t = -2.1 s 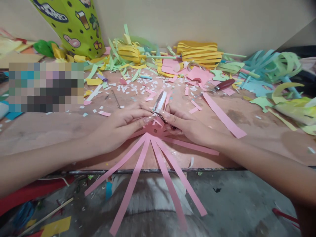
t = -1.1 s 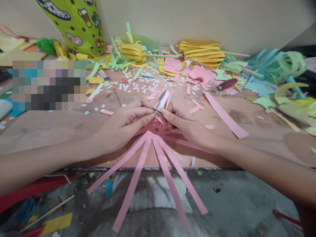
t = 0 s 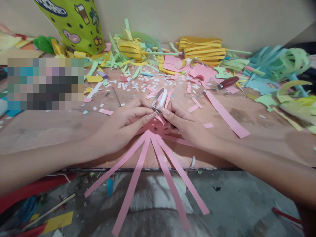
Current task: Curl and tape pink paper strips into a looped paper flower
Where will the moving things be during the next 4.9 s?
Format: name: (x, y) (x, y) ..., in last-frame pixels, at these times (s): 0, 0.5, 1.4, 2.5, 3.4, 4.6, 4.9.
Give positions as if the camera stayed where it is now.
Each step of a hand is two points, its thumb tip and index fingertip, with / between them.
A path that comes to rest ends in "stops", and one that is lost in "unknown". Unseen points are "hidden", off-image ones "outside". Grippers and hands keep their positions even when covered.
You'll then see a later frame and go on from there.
small metal thread snips: (159, 112) (159, 112) (159, 113) (173, 103) (193, 91) (190, 96) (187, 98)
white double-sided tape strip: (160, 98) (160, 98) (161, 99) (162, 100) (173, 88) (179, 88) (175, 92)
left hand: (156, 115)/(160, 125) (156, 115)/(158, 126) (157, 116)/(161, 125) (154, 114)/(157, 121) (139, 97)/(137, 101) (174, 82)/(167, 81) (170, 89)/(160, 89)
right hand: (159, 109)/(164, 119) (159, 108)/(163, 119) (159, 107)/(166, 120) (169, 102)/(172, 102) (179, 89)/(182, 95) (178, 96)/(179, 89) (175, 98)/(177, 92)

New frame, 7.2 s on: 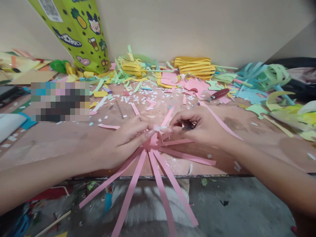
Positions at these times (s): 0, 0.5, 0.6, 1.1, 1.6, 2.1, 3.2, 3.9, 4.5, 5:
small metal thread snips: (187, 124) (186, 124) (187, 124) (186, 124) (186, 124) (186, 123) (185, 123) (185, 124) (181, 127) (181, 122)
left hand: (152, 133)/(157, 139) (151, 133)/(152, 142) (150, 133)/(151, 143) (151, 134)/(151, 145) (152, 134)/(156, 143) (152, 134)/(159, 142) (152, 135)/(162, 136) (152, 135)/(163, 135) (153, 133)/(153, 140) (159, 135)/(158, 142)
right hand: (166, 130)/(169, 134) (167, 130)/(174, 135) (166, 130)/(173, 135) (165, 130)/(173, 135) (166, 130)/(172, 135) (166, 130)/(169, 134) (164, 130)/(167, 134) (164, 131)/(167, 133) (172, 129)/(170, 135) (171, 122)/(155, 102)

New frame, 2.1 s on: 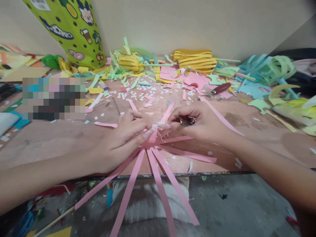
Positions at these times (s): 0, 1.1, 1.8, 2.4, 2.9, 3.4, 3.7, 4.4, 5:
small metal thread snips: (186, 120) (185, 120) (185, 120) (180, 124) (181, 119) (186, 99) (168, 107) (169, 120) (173, 122)
white double-sided tape strip: (160, 125) (160, 123) (160, 123) (161, 123) (165, 125) (161, 108) (157, 106) (156, 108) (158, 110)
left hand: (150, 131)/(157, 139) (149, 133)/(160, 134) (149, 132)/(161, 133) (151, 131)/(151, 138) (157, 133)/(157, 139) (153, 124)/(159, 125) (152, 119)/(159, 120) (153, 124)/(156, 129) (152, 125)/(158, 128)
right hand: (165, 127)/(167, 131) (163, 127)/(165, 131) (163, 128)/(166, 130) (171, 126)/(169, 132) (170, 118)/(152, 98) (175, 95)/(179, 100) (168, 105)/(173, 113) (166, 116)/(169, 125) (166, 116)/(176, 125)

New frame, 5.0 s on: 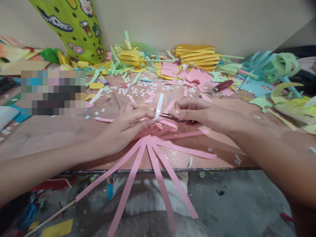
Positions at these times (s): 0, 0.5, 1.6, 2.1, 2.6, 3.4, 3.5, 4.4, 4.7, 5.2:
small metal thread snips: (174, 118) (170, 117) (162, 118) (160, 119) (160, 119) (192, 81) (193, 99) (183, 105) (178, 113) (184, 100)
white double-sided tape strip: (159, 105) (160, 105) (159, 105) (159, 105) (159, 105) (160, 103) (161, 107) (171, 92) (172, 94) (174, 92)
left hand: (153, 120)/(159, 123) (155, 121)/(158, 124) (156, 120)/(158, 127) (157, 120)/(156, 130) (156, 121)/(156, 129) (153, 120)/(155, 123) (155, 123)/(156, 126) (145, 85)/(142, 88) (156, 101)/(154, 99) (166, 87)/(164, 77)
right hand: (168, 111)/(177, 121) (164, 114)/(163, 119) (163, 117)/(173, 124) (162, 117)/(172, 125) (162, 119)/(173, 127) (175, 94)/(183, 92) (171, 100)/(174, 93) (175, 108)/(176, 110) (173, 112)/(169, 111) (179, 99)/(176, 102)

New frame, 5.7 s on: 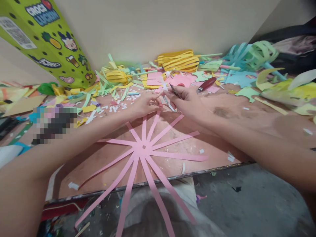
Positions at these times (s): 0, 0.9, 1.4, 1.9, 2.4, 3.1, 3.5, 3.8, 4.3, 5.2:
small metal thread snips: (177, 93) (175, 121) (175, 123) (174, 128) stops
white double-sided tape strip: (168, 102) (155, 130) (155, 132) (154, 138) stops
left hand: (163, 108)/(160, 108) (142, 137)/(148, 137) (144, 137)/(150, 142) (141, 141)/(155, 142) (140, 142)/(154, 143) (139, 142)/(156, 142) (141, 140)/(159, 139) (142, 142)/(159, 141) (144, 142)/(159, 139) (142, 144)/(157, 139)
right hand: (163, 93)/(168, 102) (156, 128)/(158, 135) (157, 131)/(157, 135) (156, 145)/(155, 141) (154, 145)/(158, 141) (154, 139)/(156, 139) (156, 137)/(156, 138) (158, 138)/(155, 139) (157, 141)/(156, 140) (155, 145)/(154, 140)

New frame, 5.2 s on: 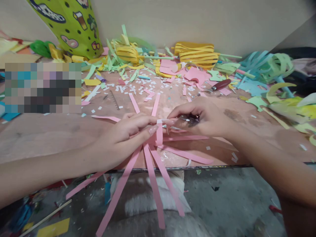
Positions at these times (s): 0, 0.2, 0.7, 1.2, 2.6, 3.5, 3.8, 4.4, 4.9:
small metal thread snips: (190, 119) (187, 123) (187, 115) (187, 109) (219, 70) (167, 115) (160, 113) stops
white double-sided tape strip: (168, 126) (164, 125) (168, 119) (163, 118) (164, 102) (162, 100) (159, 102) stops
left hand: (158, 128)/(170, 127) (158, 127)/(159, 130) (158, 115)/(154, 126) (156, 121)/(159, 128) (157, 116)/(163, 124) (154, 118)/(160, 121) (155, 120)/(158, 126) (156, 119)/(156, 129) (154, 119)/(156, 128)
right hand: (168, 132)/(165, 127) (166, 135)/(164, 129) (175, 118)/(157, 95) (171, 119)/(157, 89) (199, 59)/(187, 81) (165, 110)/(159, 116) (160, 110)/(156, 116) (158, 111)/(148, 108) (159, 109)/(147, 105)

